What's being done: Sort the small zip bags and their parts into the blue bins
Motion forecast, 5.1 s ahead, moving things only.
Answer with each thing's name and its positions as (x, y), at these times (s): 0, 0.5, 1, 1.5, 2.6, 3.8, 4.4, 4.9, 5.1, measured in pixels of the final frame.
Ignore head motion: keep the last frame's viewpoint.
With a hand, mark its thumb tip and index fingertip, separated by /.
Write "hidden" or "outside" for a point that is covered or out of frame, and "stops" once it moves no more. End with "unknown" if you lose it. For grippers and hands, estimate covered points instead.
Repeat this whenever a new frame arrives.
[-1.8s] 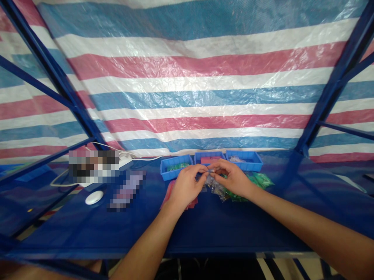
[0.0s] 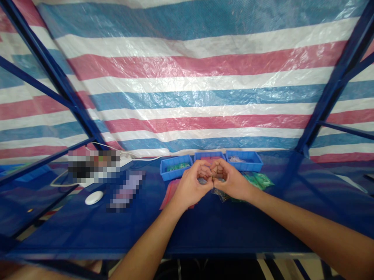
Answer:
small clear zip bag: (211, 177) (211, 177) (211, 177) (213, 170) (210, 172) (208, 167) (208, 167) (236, 155) hidden
left hand: (212, 182)/(212, 168) (211, 183)/(213, 169) (212, 181)/(212, 168) (213, 174)/(214, 168) (209, 175)/(210, 168) (209, 174)/(209, 171) (209, 171)/(210, 171) (204, 173)/(206, 173) (206, 177)/(208, 174)
right hand: (210, 182)/(212, 172) (210, 184)/(212, 172) (210, 182)/(211, 170) (213, 171)/(216, 166) (212, 173)/(211, 171) (213, 170)/(209, 170) (216, 169)/(209, 168) (233, 152)/(235, 155) (233, 153)/(236, 155)

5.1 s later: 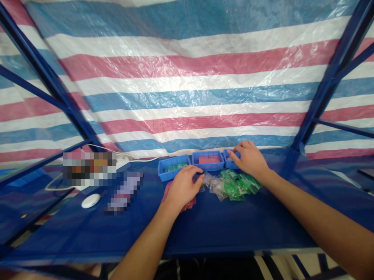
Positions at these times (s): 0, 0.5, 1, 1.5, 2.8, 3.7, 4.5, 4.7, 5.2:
small clear zip bag: hidden (200, 179) (208, 174) (206, 170) (208, 176) (209, 175) (207, 173) (208, 175) (210, 170)
left hand: (203, 177)/(206, 174) (200, 178)/(205, 175) (208, 173)/(210, 166) (204, 173)/(205, 163) (206, 179)/(207, 170) (209, 176)/(208, 167) (205, 177)/(208, 169) (206, 175)/(206, 166) (210, 173)/(210, 168)
right hand: (230, 152)/(233, 154) (220, 161)/(219, 162) (210, 176)/(207, 169) (211, 172)/(206, 167) (210, 182)/(206, 174) (210, 178)/(207, 170) (209, 179)/(207, 172) (211, 177)/(209, 169) (210, 173)/(208, 166)

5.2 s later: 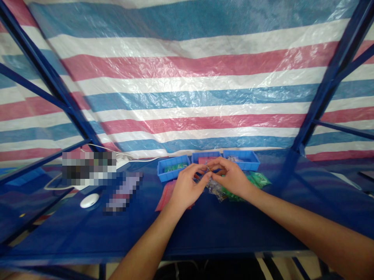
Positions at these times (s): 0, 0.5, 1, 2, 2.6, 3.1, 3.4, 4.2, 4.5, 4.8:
small clear zip bag: (209, 170) (206, 168) (207, 167) (232, 154) hidden hidden hidden hidden hidden hidden
left hand: (210, 174)/(210, 169) (205, 171)/(205, 168) (204, 172)/(204, 165) (206, 187)/(207, 175) (200, 183)/(207, 178) (202, 185)/(206, 181) (203, 186)/(207, 181) (206, 174)/(208, 171) (207, 174)/(209, 174) (209, 175)/(212, 173)
right hand: (210, 174)/(208, 166) (211, 170)/(210, 160) (210, 168)/(210, 162) (232, 152)/(232, 152) (210, 184)/(203, 180) (211, 186)/(203, 179) (213, 184)/(205, 180) (210, 175)/(210, 172) (210, 177)/(210, 173) (211, 177)/(214, 175)

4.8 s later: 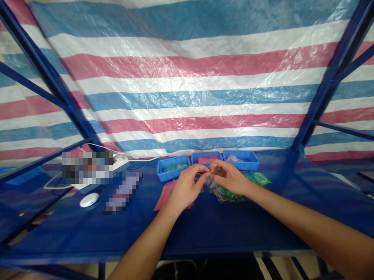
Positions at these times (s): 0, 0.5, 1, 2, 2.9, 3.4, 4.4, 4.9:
small clear zip bag: (209, 178) (209, 175) (210, 174) (207, 168) (232, 154) hidden hidden hidden
left hand: (209, 174)/(211, 173) (209, 174)/(209, 169) (209, 171)/(206, 167) (205, 171)/(207, 171) (203, 177)/(206, 173) (206, 187)/(211, 182) (206, 177)/(207, 169) (207, 181)/(210, 170)
right hand: (211, 177)/(213, 175) (209, 178)/(215, 177) (209, 176)/(214, 172) (210, 168)/(211, 160) (232, 151)/(229, 147) (221, 160)/(217, 157) (210, 176)/(207, 171) (211, 180)/(210, 173)

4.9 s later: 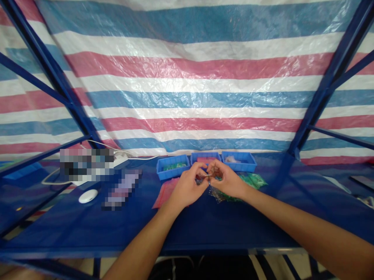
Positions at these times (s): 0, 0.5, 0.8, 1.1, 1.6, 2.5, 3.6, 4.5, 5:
small clear zip bag: (209, 176) (209, 176) (208, 175) (208, 169) (207, 168) (208, 173) (205, 170) (206, 166) (204, 167)
left hand: (207, 180)/(209, 170) (205, 180)/(209, 166) (202, 178)/(208, 167) (208, 175)/(211, 170) (204, 171)/(206, 170) (206, 176)/(208, 175) (205, 176)/(208, 172) (201, 170)/(207, 168) (203, 172)/(206, 169)
right hand: (210, 180)/(209, 173) (207, 180)/(210, 175) (209, 177)/(210, 172) (210, 169)/(212, 165) (211, 167)/(209, 162) (209, 176)/(208, 169) (209, 174)/(207, 168) (212, 170)/(208, 169) (211, 169)/(207, 168)

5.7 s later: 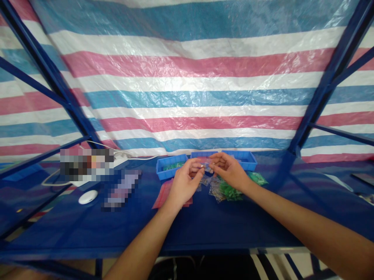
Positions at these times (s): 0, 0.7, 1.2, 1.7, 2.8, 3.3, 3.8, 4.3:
small clear zip bag: (207, 167) (231, 157) hidden hidden hidden hidden hidden hidden
small clear zip bag: hidden (202, 183) (199, 180) (206, 170) (206, 173) (207, 172) stops
left hand: (204, 170)/(203, 163) (204, 184)/(209, 181) (200, 172)/(203, 173) (207, 173)/(206, 169) (205, 176)/(205, 168) (206, 174)/(205, 171) (208, 175)/(207, 167) (209, 173)/(208, 170)
right hand: (212, 166)/(210, 159) (234, 153)/(230, 153) (217, 163)/(213, 159) (208, 174)/(207, 167) (206, 176)/(205, 169) (207, 175)/(208, 170) (211, 178)/(209, 170) (211, 172)/(212, 167)

